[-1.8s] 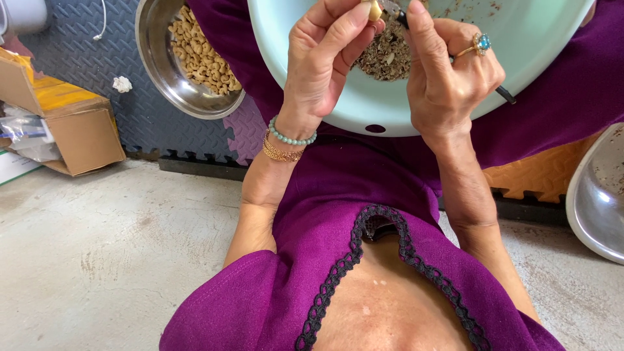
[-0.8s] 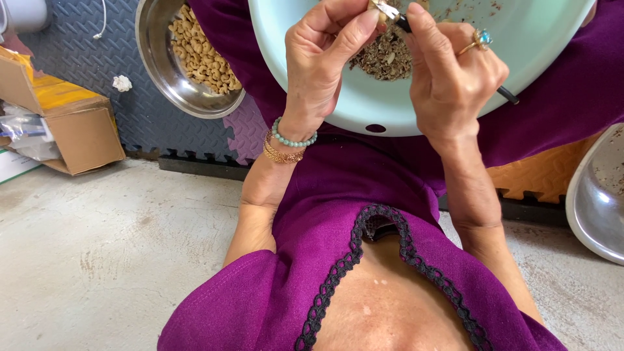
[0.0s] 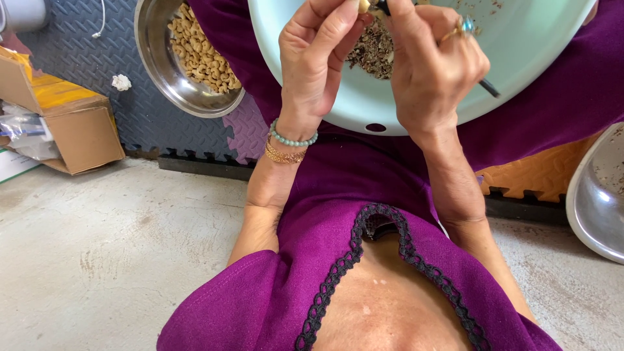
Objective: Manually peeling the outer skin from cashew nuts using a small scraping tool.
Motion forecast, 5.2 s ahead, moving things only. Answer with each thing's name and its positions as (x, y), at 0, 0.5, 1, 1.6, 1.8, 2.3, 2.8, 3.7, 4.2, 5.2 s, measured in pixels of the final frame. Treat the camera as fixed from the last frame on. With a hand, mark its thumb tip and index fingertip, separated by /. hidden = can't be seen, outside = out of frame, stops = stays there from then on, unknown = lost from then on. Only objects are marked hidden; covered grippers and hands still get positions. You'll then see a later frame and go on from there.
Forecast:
pale cashew nut: (364, 6) (362, 10) (368, 13) (366, 15) (373, 24) (384, 18) (372, 15) (367, 13) (382, 23) (390, 31)
black-handled scraping knife: (429, 42) (433, 41) (432, 44) (439, 51) (454, 31) (441, 49) (437, 54) (442, 55) (441, 47) (425, 20)
left hand: (352, 10)/outside (354, 18)/outside (354, 15)/outside (352, 10)/(360, 6) (362, 27)/(369, 15) (379, 39)/(378, 9) (374, 35)/(368, 2) (363, 35)/(357, 7) (376, 41)/(373, 12) (380, 48)/(382, 20)
right hand: (396, 10)/outside (402, 14)/outside (399, 22)/(399, 1) (403, 17)/(405, 2) outside (400, 25)/(398, 7) (401, 30)/(402, 11) (405, 30)/(401, 12) (399, 36)/(406, 8) (402, 29)/(394, 26)

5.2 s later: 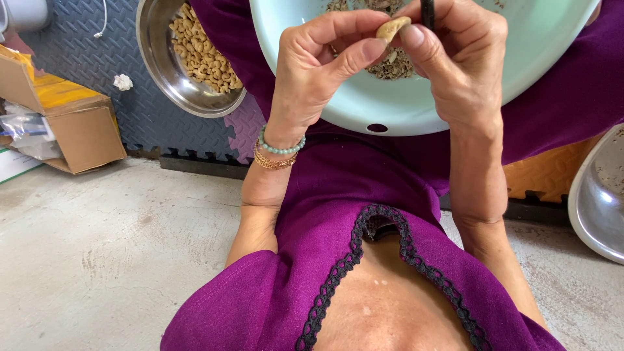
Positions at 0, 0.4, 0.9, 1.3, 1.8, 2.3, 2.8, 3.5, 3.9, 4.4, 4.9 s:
pale cashew nut: (392, 28) (377, 11) (377, 11) (384, 25) (399, 10) (396, 13) (398, 17) (383, 1) (379, 5) (374, 9) (372, 9)
black-handled scraping knife: (428, 18) (438, 59) (432, 65) (435, 13) (433, 32) (442, 7) (456, 5) (430, 59) stops
left hand: (382, 45)/(384, 18) (374, 35)/(367, 9) (372, 34)/(364, 14) (376, 47)/(372, 22) (384, 30)/(388, 5) (384, 29)/(393, 8) (383, 29)/(388, 13) (375, 17)/(374, 4) (374, 19)/(370, 6) (368, 27)/(364, 11) (365, 28)/(361, 14)
right hand: (404, 26)/(396, 24) (418, 41)/(409, 13) (403, 46)/(401, 22) (418, 12)/(411, 12) (402, 18)/(405, 23) (412, 3)/(403, 20) outside/(410, 31) (409, 42)/(410, 16) (407, 38)/(411, 10) (401, 37)/(402, 16) (400, 39)/(405, 16)

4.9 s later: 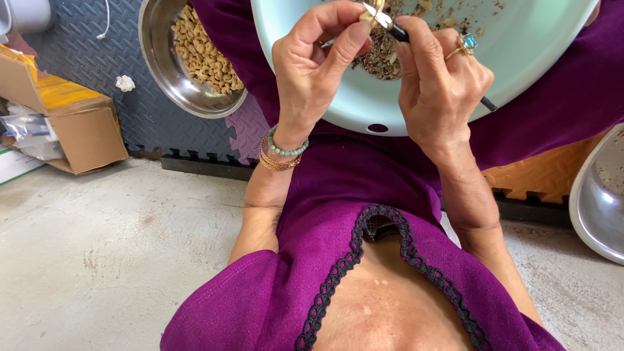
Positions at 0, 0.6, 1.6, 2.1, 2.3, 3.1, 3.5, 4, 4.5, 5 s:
black-handled scraping knife: (432, 59) (435, 60) (438, 46) (435, 59) (434, 62) (433, 63) (432, 58) (428, 52) (430, 63) (428, 62)
left hand: (365, 31)/(362, 16) (364, 31)/(364, 14) (366, 32)/(369, 13) (371, 28)/(374, 4) (370, 26)/(370, 1) (367, 27)/(366, 3) (369, 31)/(370, 10) (363, 35)/(367, 9) (366, 29)/(366, 5) (366, 31)/(363, 5)
right hand: (401, 42)/(405, 19) (416, 45)/(404, 28) (421, 35)/(405, 18) (410, 43)/(410, 18) (409, 47)/(408, 21) (405, 47)/(406, 24) (406, 44)/(407, 20) (409, 38)/(393, 32) (403, 51)/(404, 25) (401, 50)/(404, 23)

